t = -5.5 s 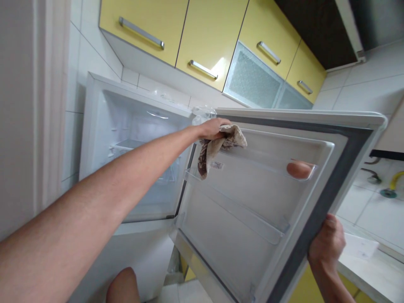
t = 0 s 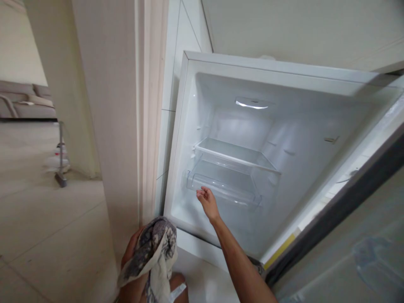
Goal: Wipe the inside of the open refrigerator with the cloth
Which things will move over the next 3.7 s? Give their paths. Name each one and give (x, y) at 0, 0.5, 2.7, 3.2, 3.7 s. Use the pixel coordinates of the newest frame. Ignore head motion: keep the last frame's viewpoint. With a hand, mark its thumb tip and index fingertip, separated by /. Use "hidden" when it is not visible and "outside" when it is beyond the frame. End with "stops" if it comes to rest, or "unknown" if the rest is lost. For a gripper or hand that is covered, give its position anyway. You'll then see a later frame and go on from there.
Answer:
beige and brown patterned cloth: (155, 255) hidden hidden hidden (230, 219)

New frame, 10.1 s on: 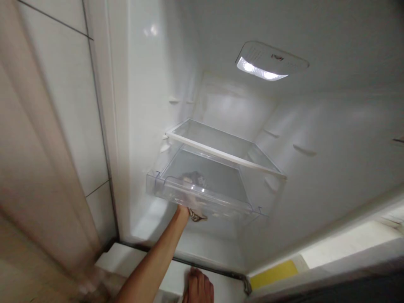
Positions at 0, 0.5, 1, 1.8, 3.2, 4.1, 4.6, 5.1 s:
beige and brown patterned cloth: hidden (167, 236) outside outside hidden outside outside outside
right hand: (192, 282)/(188, 273) (191, 279)/(189, 275) (190, 297)/(188, 288) unknown

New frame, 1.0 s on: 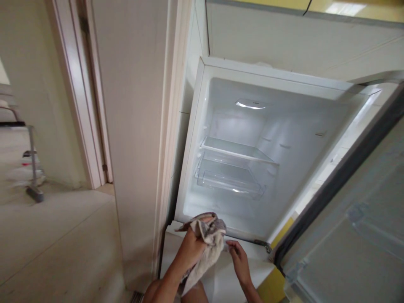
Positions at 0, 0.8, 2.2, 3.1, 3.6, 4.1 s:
beige and brown patterned cloth: (206, 239) (211, 260) hidden (226, 250) (219, 246) (236, 252)
left hand: (214, 233)/(216, 228) (197, 224)/(190, 211) unknown

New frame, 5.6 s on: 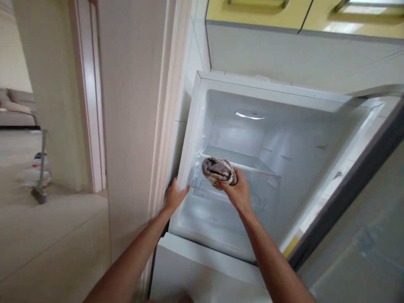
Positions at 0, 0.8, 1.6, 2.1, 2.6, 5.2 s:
beige and brown patterned cloth: (218, 172) (207, 160) (215, 161) (244, 169) hidden (236, 181)
left hand: (188, 185)/(181, 177) (186, 186)/(180, 180) (188, 183)/(179, 182) (188, 183)/(179, 181) (188, 184)/(179, 181) (187, 186)/(178, 184)
right hand: (218, 181)/(226, 169) (206, 161)/(206, 159) (214, 164)/(214, 157) (244, 170)/(243, 164) unknown

